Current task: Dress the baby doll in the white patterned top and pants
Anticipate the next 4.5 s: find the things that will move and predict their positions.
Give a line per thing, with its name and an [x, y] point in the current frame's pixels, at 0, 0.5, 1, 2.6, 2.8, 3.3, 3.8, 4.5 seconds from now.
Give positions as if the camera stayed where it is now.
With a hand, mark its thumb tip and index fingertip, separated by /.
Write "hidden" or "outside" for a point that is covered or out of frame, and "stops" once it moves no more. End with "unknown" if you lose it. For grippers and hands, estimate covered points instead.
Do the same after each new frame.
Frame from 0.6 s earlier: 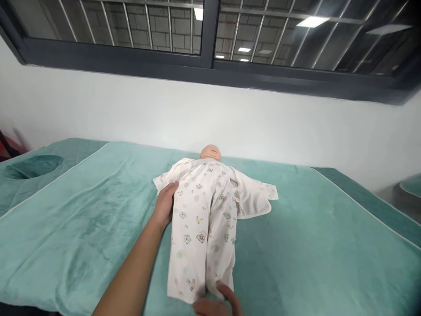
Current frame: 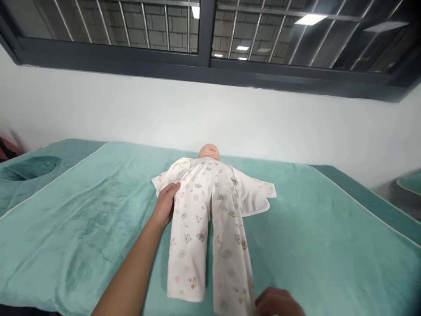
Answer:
white patterned baby pants: [209, 228] [206, 227] [209, 225] [236, 235] stops
left hand: [183, 184]/[178, 193] [179, 182]/[174, 193] [185, 196]/[192, 194] [187, 212]/[196, 214] [185, 218]/[197, 219] [170, 205]/[175, 203] [166, 191]/[159, 187] [166, 188]/[166, 190]

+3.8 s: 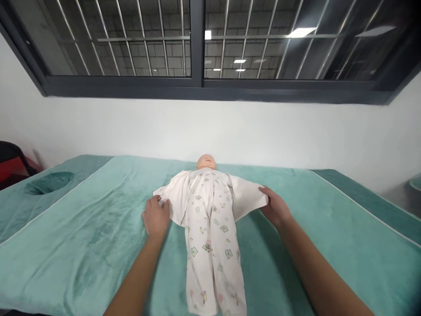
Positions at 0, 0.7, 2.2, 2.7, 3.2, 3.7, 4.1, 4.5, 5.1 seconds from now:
left hand: [166, 200]/[159, 197] [165, 197]/[166, 199] [153, 194]/[155, 190] [148, 197]/[147, 191] [150, 197]/[152, 191] stops
right hand: [257, 187]/[256, 192] [242, 179]/[239, 182] [259, 189]/[266, 187] [266, 187]/[267, 185] [242, 192]/[239, 187] [208, 217]/[201, 225] [195, 227]/[194, 231] [190, 230]/[185, 228] [215, 208]/[214, 203]

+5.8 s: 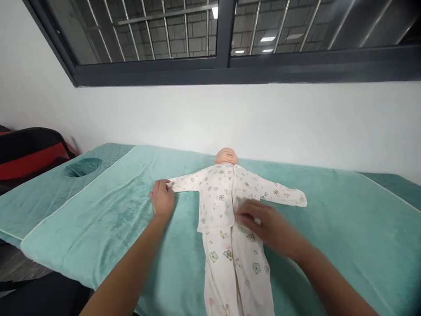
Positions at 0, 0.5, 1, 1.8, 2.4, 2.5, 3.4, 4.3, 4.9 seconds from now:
left hand: [166, 188]/[169, 184] [224, 166]/[225, 168] [223, 162]/[225, 164] [230, 163]/[232, 163] [230, 165]/[231, 166] [230, 165]/[231, 167] [232, 167]/[230, 166] [232, 177]/[231, 182] [235, 171]/[233, 173]
right hand: [242, 214]/[241, 223] [233, 167]/[235, 171] [240, 171]/[250, 180] [232, 162]/[230, 165] [233, 169]/[232, 169] [233, 169]/[233, 170] [231, 172]/[229, 174] [236, 177]/[240, 183] [236, 173]/[235, 179]

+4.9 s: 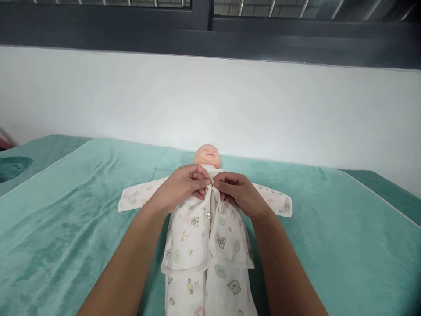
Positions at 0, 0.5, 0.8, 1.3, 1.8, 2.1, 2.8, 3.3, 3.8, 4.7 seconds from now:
left hand: [215, 180]/[211, 183] [216, 179]/[209, 179] [216, 187]/[211, 179] [211, 188]/[210, 178] [213, 189]/[214, 172] [211, 189]/[214, 176] [211, 207]/[207, 213] [208, 217]/[203, 221] [210, 211]/[207, 210] [207, 215]/[205, 213]
right hand: [215, 183]/[215, 189] [213, 186]/[215, 187] [211, 191]/[214, 186] [211, 193]/[215, 184] [212, 193]/[215, 184] [212, 188]/[213, 183] [204, 236]/[224, 230] [212, 219]/[224, 231] [213, 216]/[218, 225] [207, 217]/[212, 213]

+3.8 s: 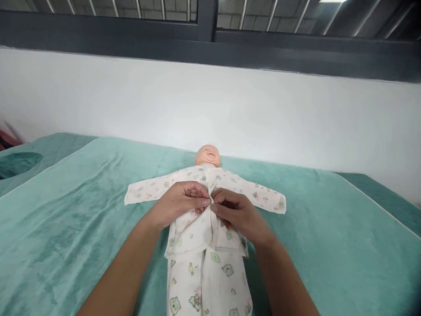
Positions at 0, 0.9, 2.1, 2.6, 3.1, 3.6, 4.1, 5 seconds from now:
left hand: [211, 201]/[208, 201] [208, 206]/[206, 204] [206, 206]/[206, 205] [199, 210]/[203, 206] [204, 203]/[205, 197] [205, 202]/[208, 194] [204, 199]/[205, 190] [209, 196]/[204, 208]
right hand: [213, 205]/[218, 214] [208, 208]/[213, 204] [208, 207]/[213, 202] [207, 209]/[212, 203] [209, 207]/[212, 200] [210, 203]/[213, 199] [210, 203]/[211, 196] [210, 215]/[221, 213]

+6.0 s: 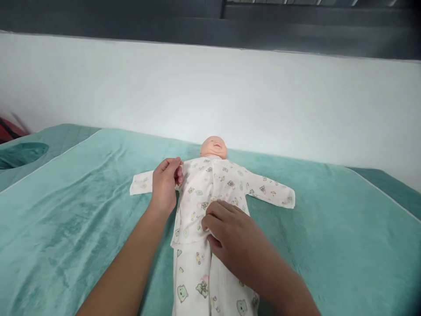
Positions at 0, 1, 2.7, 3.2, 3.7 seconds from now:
white patterned baby top: [213, 198] [220, 196] [223, 205] stops
left hand: [182, 160]/[181, 168] [199, 170]/[192, 180] unknown
right hand: [214, 234]/[209, 237] [245, 180]/[238, 190] [250, 217]/[246, 201] outside/[242, 235] outside

